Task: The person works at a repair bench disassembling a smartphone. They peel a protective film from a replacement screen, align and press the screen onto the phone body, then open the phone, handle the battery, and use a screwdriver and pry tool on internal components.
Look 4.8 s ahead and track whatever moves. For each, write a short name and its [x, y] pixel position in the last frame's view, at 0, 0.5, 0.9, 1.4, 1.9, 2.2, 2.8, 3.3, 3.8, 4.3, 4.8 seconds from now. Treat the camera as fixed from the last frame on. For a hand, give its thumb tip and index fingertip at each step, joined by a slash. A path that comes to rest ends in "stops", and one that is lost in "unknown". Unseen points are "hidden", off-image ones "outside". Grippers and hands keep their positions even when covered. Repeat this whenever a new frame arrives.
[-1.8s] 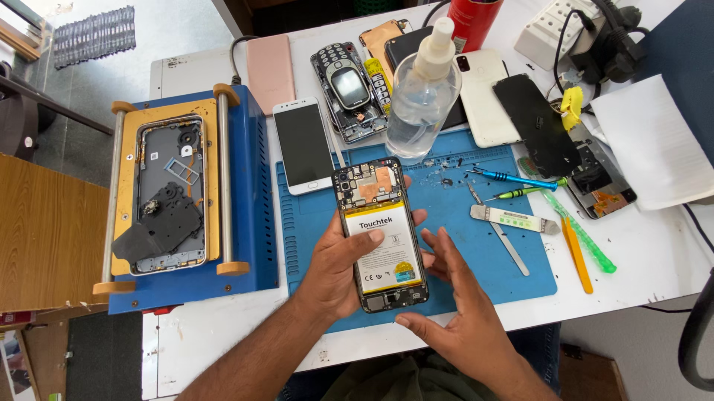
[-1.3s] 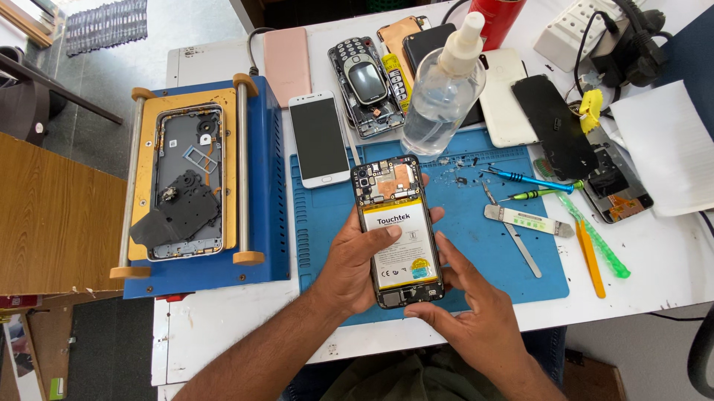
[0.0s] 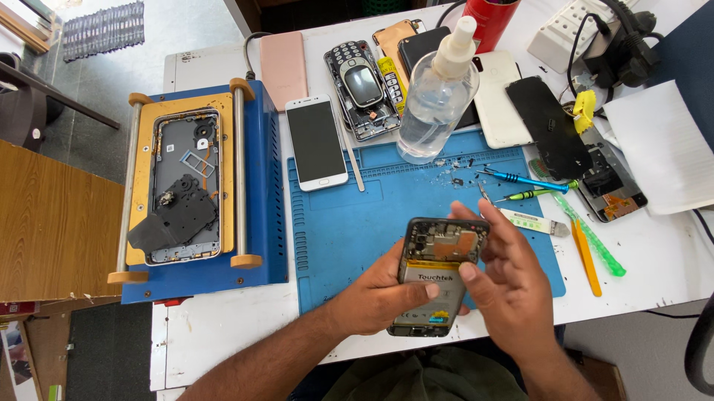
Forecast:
opened smartphone with white battery: [435, 277] [435, 281] [416, 257] [408, 249] [408, 248] [406, 247] [407, 249] [407, 244] [405, 251] stops
black film sheet: [548, 128] [548, 128] [548, 128] [586, 120] [664, 185] [580, 238] [566, 239] [559, 234] [572, 243] stops
replacement screen with orange flex cable: [600, 180] [600, 180] [600, 180] [600, 180] [600, 180] [600, 180] [600, 180] [600, 180] [600, 180] [592, 167] [605, 169]
left hand: [435, 284]/[454, 242] [432, 283]/[450, 243] [417, 257]/[430, 207] [412, 245]/[418, 201] [412, 245]/[417, 202] [409, 245]/[415, 199] [409, 245]/[414, 199] [408, 242]/[417, 197] [406, 252]/[411, 202] stops
right hand: [469, 269]/[483, 211] [467, 258]/[465, 216] [529, 190]/[539, 156] [631, 134]/[622, 121] outside [637, 274]/[642, 270] [606, 272]/[603, 266] [608, 271]/[613, 268] [658, 193]/[663, 185] [579, 208]/[628, 173] [605, 205]/[641, 175]

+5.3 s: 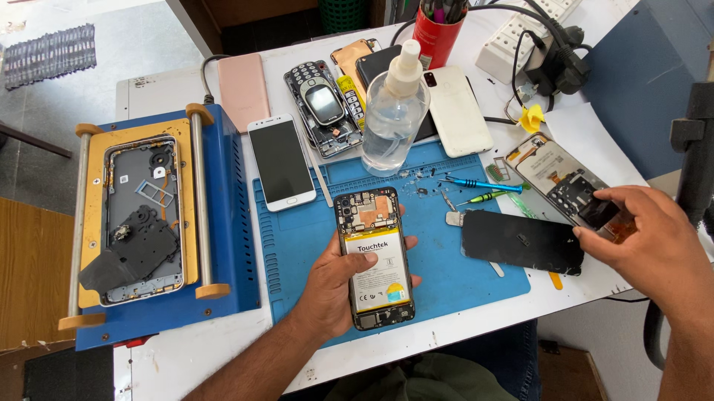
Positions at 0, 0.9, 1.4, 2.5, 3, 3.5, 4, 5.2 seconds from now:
opened smartphone with white battery: [374, 258] [356, 243] [357, 244] [370, 250] [389, 260] [393, 265] [396, 270] [403, 290]
replacement screen with orange flex cable: [570, 187] [450, 257] [433, 263] stops
black motherboard cover plate: [581, 198] [461, 261] [459, 260] [463, 224] [413, 232] [394, 228] [396, 233] [409, 258]
left hand: [374, 259]/[378, 209] [355, 241]/[353, 195] [357, 243]/[354, 197] [369, 254]/[374, 207] [387, 259]/[385, 200] [365, 228]/[401, 210] [370, 233]/[398, 213] [405, 260]/[411, 214]
right hand: [580, 235]/[607, 199] [462, 294]/[475, 244] [446, 287]/[469, 246] [495, 217]/[498, 198] [443, 226]/[440, 198] [426, 226]/[425, 201] [422, 234]/[425, 208] [431, 236]/[417, 235]

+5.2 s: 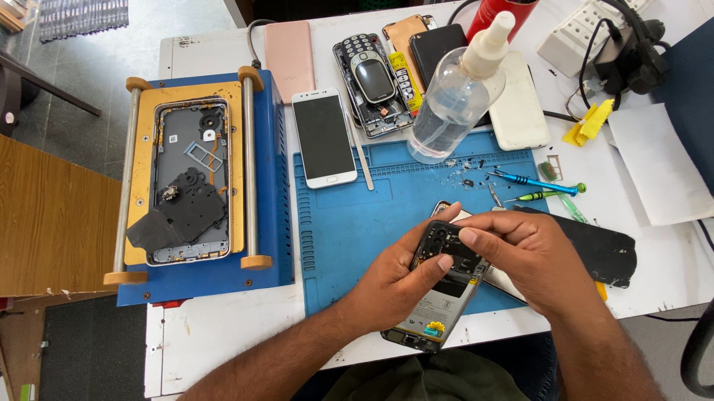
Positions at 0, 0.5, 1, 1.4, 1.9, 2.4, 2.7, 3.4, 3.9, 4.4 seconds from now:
opened smartphone with white battery: [437, 287] [436, 292] [435, 295] [432, 283] [416, 264] [341, 370] [349, 364] [383, 292] [385, 292] [426, 279]
replacement screen with orange flex cable: [495, 271] [495, 271] [495, 271] [495, 271] [495, 271] [495, 271] [511, 227] stops
gold-edged phone back cover: [491, 257] [491, 257] [491, 257] [491, 257] [491, 257] [491, 257] [502, 223] stops
black motherboard cover plate: [451, 255] [452, 262] [450, 264] [447, 243] [421, 220] [326, 330] [331, 323] [358, 268] [360, 270] [390, 276]
left hand: [446, 257]/[453, 210] [450, 263]/[452, 209] [449, 268]/[446, 215] [437, 246]/[437, 200] [404, 219]/[415, 181] [310, 330]/[315, 291] [316, 324]/[320, 288] [358, 284]/[371, 253] [363, 294]/[373, 253] [355, 322]/[337, 260]
right hand: [472, 235]/[456, 232] [457, 233]/[452, 243] [448, 233]/[454, 251] [463, 262]/[446, 214] [481, 233]/[469, 192] [453, 314]/[446, 292] [467, 276]/[462, 254] [407, 346]/[427, 275] [417, 351]/[433, 276] [469, 318]/[431, 256]

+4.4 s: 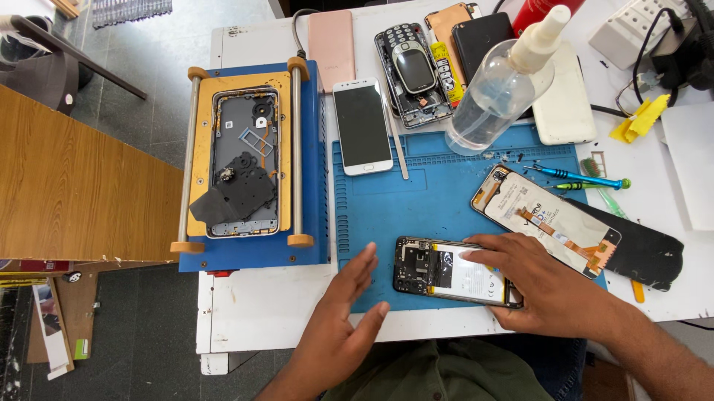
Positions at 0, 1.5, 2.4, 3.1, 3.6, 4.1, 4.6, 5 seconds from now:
replacement screen with orange flex cable: [548, 222] [548, 222] [548, 222] [548, 222] [551, 224] [554, 231] [559, 233] [572, 219]
left hand: [385, 308]/[370, 248] [418, 307]/[409, 264] [421, 303]/[412, 260] [418, 303]/[411, 261] [429, 275]/[404, 272] [429, 272]/[411, 265] [427, 269]/[415, 258] [421, 273]/[410, 263]
right hand: [498, 314]/[463, 250] [468, 307]/[453, 258] [469, 305]/[457, 252] [478, 303]/[476, 255] [571, 283]/[587, 219] [578, 290]/[590, 225] [596, 297]/[601, 240] [603, 285]/[607, 239]

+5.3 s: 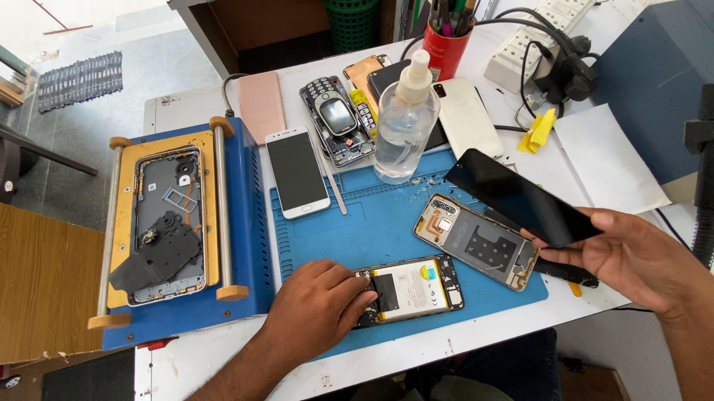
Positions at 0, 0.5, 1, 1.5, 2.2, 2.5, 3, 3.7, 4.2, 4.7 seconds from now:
replacement screen with orange flex cable: [524, 198] [544, 162] [565, 168] [455, 315] [432, 330] [429, 321] [413, 312] [408, 314] [416, 322] [427, 330]
left hand: [372, 298]/[362, 288] [373, 299]/[363, 289] [370, 301]/[361, 290] [377, 340]/[372, 257] [368, 321]/[369, 255] [360, 297]/[361, 236] [351, 282]/[354, 224] [352, 290]/[361, 232] [360, 302]/[366, 240] [366, 313]/[370, 238]
right hand: [585, 211]/[552, 224] [610, 169]/[559, 180] [633, 186]/[581, 193] [534, 329]/[478, 312] [501, 349]/[442, 343] [491, 353]/[431, 336] [472, 343]/[412, 325] [459, 346]/[402, 325] [467, 336]/[409, 325] [478, 357]/[424, 322]

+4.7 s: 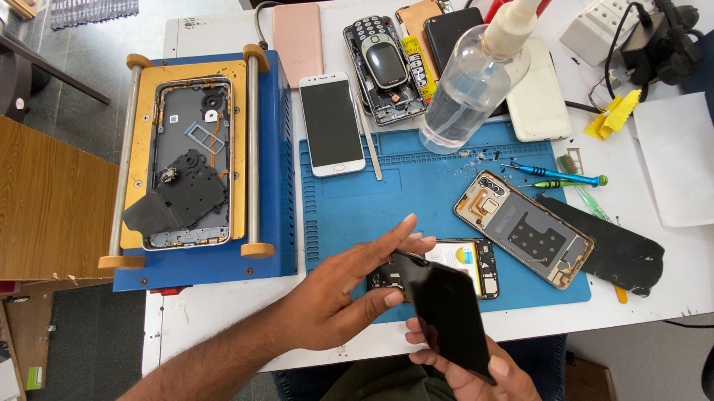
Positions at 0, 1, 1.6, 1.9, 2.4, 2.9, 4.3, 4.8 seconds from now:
replacement screen with orange flex cable: [446, 315] [658, 190] [654, 167] [657, 173] stops
left hand: [400, 298]/[411, 216] [367, 237]/[386, 203] [391, 275]/[395, 242] [386, 278]/[392, 246] [384, 281]/[390, 250] [385, 280]/[391, 248] [397, 278]/[401, 249] [399, 280]/[403, 249]
right hand: [499, 352]/[440, 305] [631, 237]/[667, 236] [635, 197]/[713, 168] [644, 223]/[669, 201] [537, 279]/[536, 264] [536, 272]/[536, 261] [504, 242]/[505, 239] [514, 231]/[516, 228]

